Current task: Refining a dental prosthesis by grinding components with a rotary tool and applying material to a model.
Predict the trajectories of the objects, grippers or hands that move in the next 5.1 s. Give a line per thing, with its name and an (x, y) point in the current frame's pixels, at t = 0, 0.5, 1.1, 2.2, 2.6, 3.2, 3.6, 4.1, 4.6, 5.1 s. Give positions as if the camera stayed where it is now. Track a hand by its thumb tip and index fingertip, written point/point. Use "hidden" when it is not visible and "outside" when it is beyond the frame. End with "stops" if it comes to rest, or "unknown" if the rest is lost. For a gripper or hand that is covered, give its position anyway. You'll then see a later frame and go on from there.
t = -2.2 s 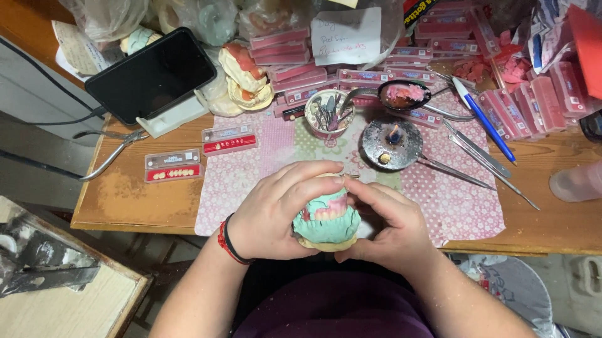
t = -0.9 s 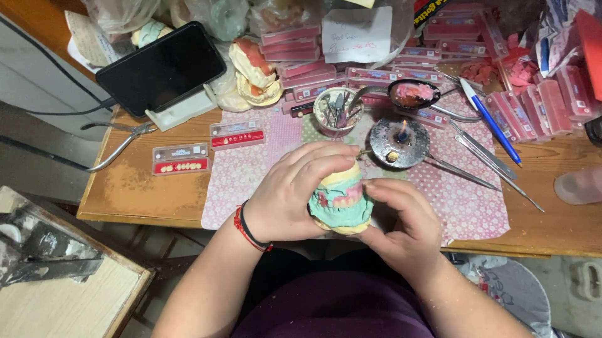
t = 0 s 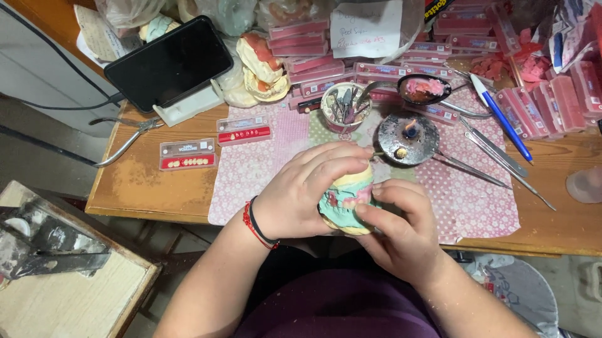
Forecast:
dental models on metal articulator: (348, 199) (350, 201) (349, 202) (349, 203) (349, 200) (348, 198) (348, 198) (347, 197) (345, 199) (362, 205)
left hand: (367, 218)/(365, 168) (367, 220)/(365, 170) (365, 220)/(366, 172) (364, 236)/(361, 173) (365, 229)/(361, 171) (363, 235)/(361, 167) (363, 235)/(364, 163) (362, 236)/(362, 164) (358, 231)/(349, 167) (316, 182)/(360, 153)
right hand: (354, 227)/(363, 209) (353, 232)/(360, 210) (351, 233)/(359, 211) (349, 235)/(380, 210) (353, 233)/(376, 217) (348, 234)/(389, 208) (349, 237)/(388, 200) (351, 239)/(389, 195) (330, 253)/(363, 185) (339, 253)/(394, 204)

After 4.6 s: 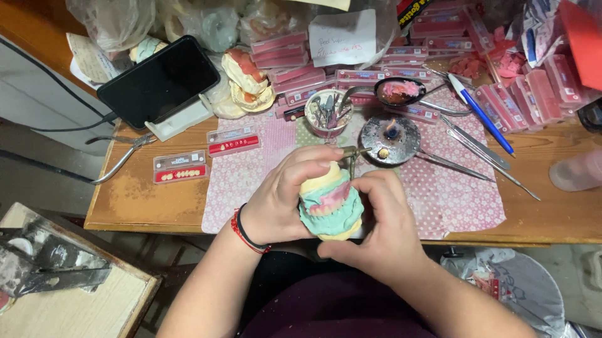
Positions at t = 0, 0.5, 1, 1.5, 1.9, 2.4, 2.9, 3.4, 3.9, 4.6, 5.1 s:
dental models on metal articulator: (330, 200) (345, 205) (342, 218) (328, 193) (329, 189) (327, 196) (319, 189) (315, 196) (311, 197) stops
metal wax carving tool: (455, 166) (455, 166) (455, 166) (455, 166) (455, 166) (455, 158) (454, 149) (449, 149) (460, 168) (429, 195) (422, 190)
left hand: (344, 230)/(327, 169) (302, 186)/(339, 155) (313, 198)/(326, 189) (317, 167)/(295, 110) (350, 154)/(334, 110) (362, 176)/(372, 151) (358, 169)/(364, 139) (359, 175)/(353, 153) (354, 172)/(355, 158) stops
right hand: (319, 253)/(348, 185) (326, 252)/(376, 202) (337, 269)/(359, 212) (325, 268)/(347, 218) (385, 220)/(395, 190) (461, 170)/(457, 149) (442, 142)/(432, 129) (455, 144)/(436, 139) (450, 161)/(430, 147) (417, 187)/(402, 185) (413, 182)/(396, 183)

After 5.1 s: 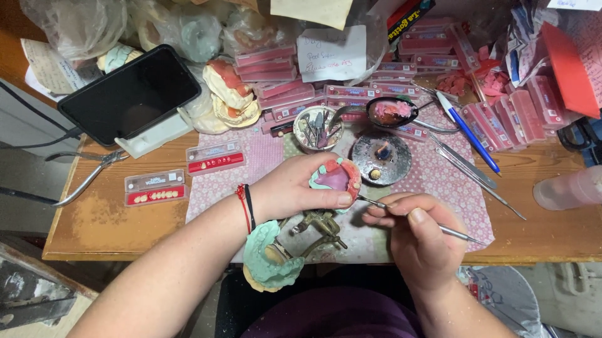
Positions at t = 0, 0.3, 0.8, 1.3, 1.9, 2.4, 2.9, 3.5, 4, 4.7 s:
metal wax carving tool: (421, 220) (412, 237) (402, 254) (403, 246) (402, 257) (391, 238) (397, 238) (408, 234) (370, 227) (366, 236)
left hand: (350, 199)/(346, 186) (348, 202)/(343, 185) (343, 200)/(340, 180) (343, 201)/(338, 181) (343, 201)/(340, 176) (342, 207)/(347, 180) (343, 210)/(340, 184) (342, 215)/(342, 184) (338, 232)/(357, 173) (333, 202)/(349, 179)
right hand: (413, 213)/(394, 212) (400, 231)/(381, 224) (398, 251)/(376, 243) (395, 236)/(380, 232) (390, 241)/(377, 233) (382, 227)/(368, 224) (385, 228)/(375, 227) (377, 253)/(381, 230) (359, 224)/(346, 214) (355, 230)/(356, 227)

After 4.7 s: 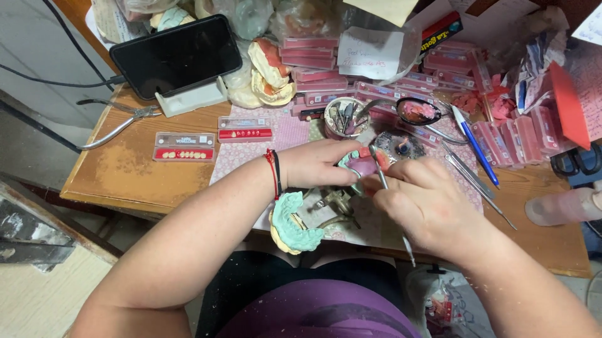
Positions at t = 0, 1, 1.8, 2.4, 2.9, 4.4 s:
metal wax carving tool: (391, 202) (387, 188) (460, 142) (500, 117) (454, 177) (459, 183)
plastic alcohol torch bottle: (564, 207) (564, 207) (564, 207) (564, 207) (564, 207) (446, 209)
left hand: (354, 179)/(367, 164) (355, 176)/(370, 155) (351, 173)/(354, 168) (350, 172)/(352, 168) (362, 169)/(358, 167) (359, 165)/(370, 153)
right hand: (379, 199)/(378, 198) (385, 207)/(380, 202) (388, 213)/(383, 215) (504, 95)/(513, 93) (465, 188)/(469, 185) (431, 230)/(468, 197)

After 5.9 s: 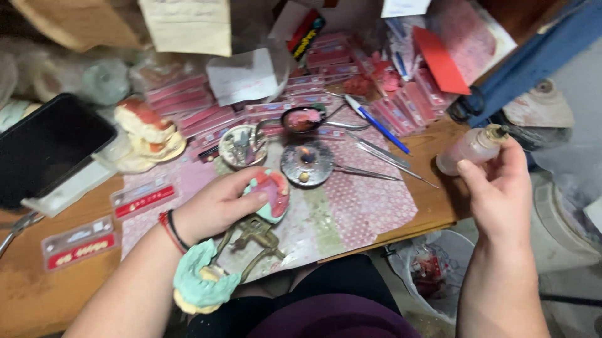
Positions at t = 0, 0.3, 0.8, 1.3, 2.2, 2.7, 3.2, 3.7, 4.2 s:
dental models on metal articulator: (245, 239) (245, 237) (245, 240) (246, 237) (253, 234) stops
flat metal wax knife: (388, 155) (388, 155) (388, 155) (373, 147) (262, 193) (253, 193) stops
left hand: (269, 193)/(281, 189) (267, 191)/(275, 183) (265, 196)/(276, 179) (265, 193)/(277, 175) (269, 189)/(279, 176) (268, 188)/(278, 175) stops
right hand: (461, 161)/(486, 136) (472, 167)/(513, 139) (380, 152)/(383, 145) (387, 164)/(388, 145) (290, 211)/(322, 197) (286, 213)/(323, 193) (291, 205)/(324, 196) (292, 206)/(320, 202) (289, 207)/(324, 194)

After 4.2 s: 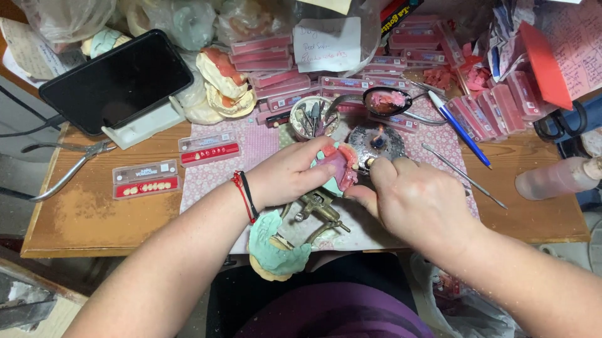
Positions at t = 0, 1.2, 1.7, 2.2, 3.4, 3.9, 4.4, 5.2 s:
dental models on metal articulator: (309, 209) (306, 209) (294, 213) hidden (295, 160) (295, 153) stops
flat metal wax knife: (361, 173) (356, 181) hidden hidden (458, 159) (471, 168) (465, 159) (465, 159)
right hand: (352, 191)/(390, 186) (351, 187)/(372, 202) (512, 247)/(507, 253) (554, 296)/(571, 329) (489, 166)/(481, 165) (483, 156)/(493, 147) (485, 170)/(486, 158) (167, 247)/(186, 223)

